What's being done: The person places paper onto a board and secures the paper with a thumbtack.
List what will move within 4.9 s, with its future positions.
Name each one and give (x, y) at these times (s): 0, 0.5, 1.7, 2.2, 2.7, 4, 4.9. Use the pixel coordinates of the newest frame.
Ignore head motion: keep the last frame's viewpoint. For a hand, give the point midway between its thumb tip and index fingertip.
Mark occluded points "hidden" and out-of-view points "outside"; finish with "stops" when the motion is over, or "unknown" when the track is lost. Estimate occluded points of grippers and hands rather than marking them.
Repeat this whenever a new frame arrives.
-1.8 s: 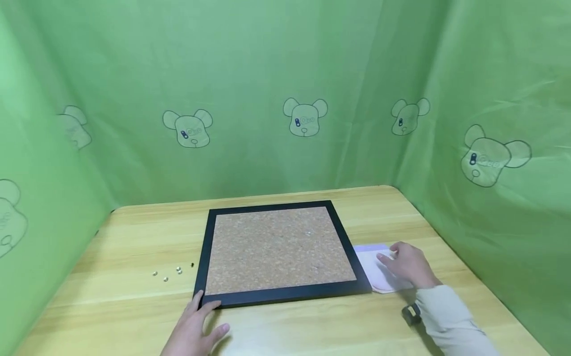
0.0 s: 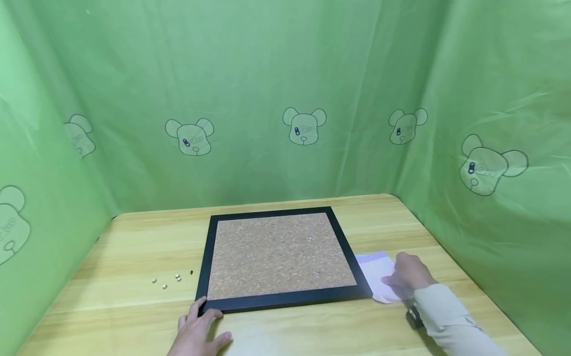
white note paper with purple top strip: (382, 276) (383, 272) (396, 265) (392, 257) (388, 250) (367, 248) (354, 248)
right hand: (402, 274) (404, 275) (420, 255) (419, 248) (416, 246) (394, 243) (382, 243)

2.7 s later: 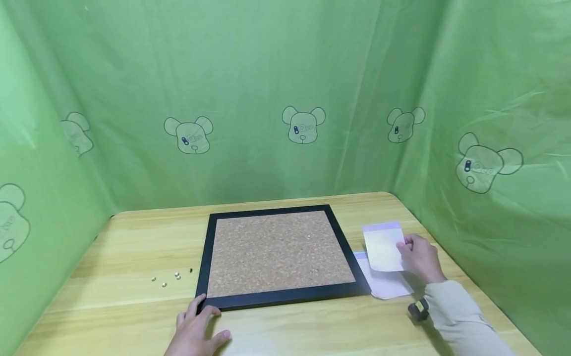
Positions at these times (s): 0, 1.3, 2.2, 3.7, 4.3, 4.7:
white note paper with purple top strip: (386, 247) (366, 245) (353, 245) (336, 251) (328, 253) (328, 257)
right hand: (413, 243) (392, 241) (380, 241) (361, 246) (354, 249) (353, 254)

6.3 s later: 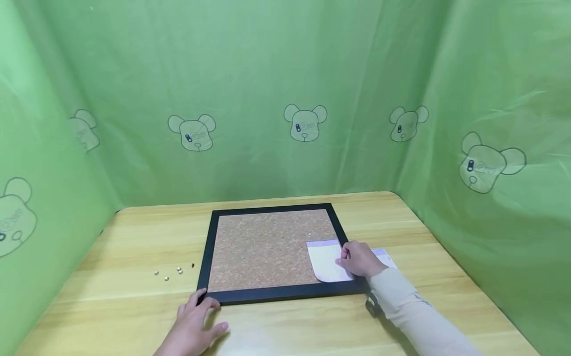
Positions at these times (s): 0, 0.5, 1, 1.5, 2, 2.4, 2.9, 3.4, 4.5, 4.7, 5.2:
silver thumbtack: (167, 278) (167, 278) (167, 278) (167, 278) (167, 280) (168, 278) hidden hidden (232, 257) (239, 256) (260, 253)
left hand: (241, 314) (213, 287) (186, 275) (186, 280) (182, 282) (185, 280) (182, 279) (201, 265) (244, 256) (251, 255) (271, 253)

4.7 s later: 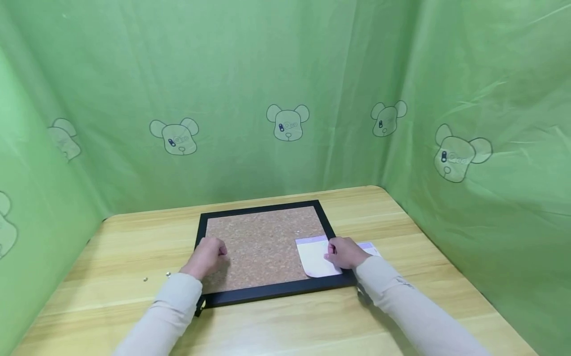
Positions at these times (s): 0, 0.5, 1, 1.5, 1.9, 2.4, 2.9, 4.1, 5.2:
silver thumbtack: (227, 257) (248, 252) (262, 248) (271, 243) (280, 241) (294, 240) (301, 239) hidden hidden
left hand: (241, 255) (260, 252) (272, 247) (280, 245) (291, 245) (305, 240) (314, 241) stops

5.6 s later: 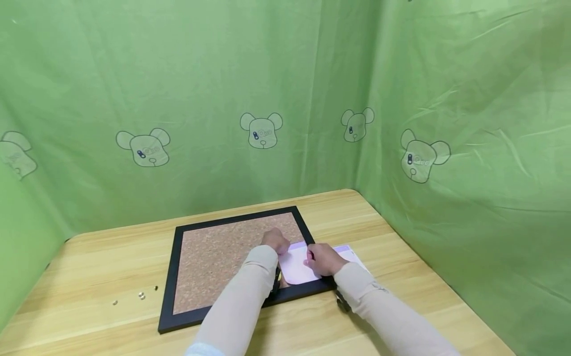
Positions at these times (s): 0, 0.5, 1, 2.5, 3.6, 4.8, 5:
left hand: (298, 246) (297, 246) (298, 245) (300, 243) (301, 252) (279, 244) (259, 250)

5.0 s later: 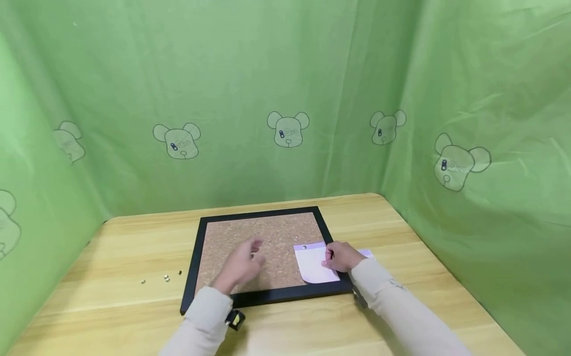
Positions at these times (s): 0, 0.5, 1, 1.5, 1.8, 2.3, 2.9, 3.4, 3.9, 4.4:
white note paper with purple top strip: (368, 254) (368, 254) (368, 254) (368, 254) (368, 254) (368, 254) (368, 254) (354, 263) (355, 265) (358, 269)
left hand: (279, 247) (231, 282) (230, 306) (231, 311) stops
right hand: (339, 262) (340, 261) (339, 262) (341, 261) (343, 260) (365, 256) (380, 263) (382, 262) (383, 262) (386, 259)

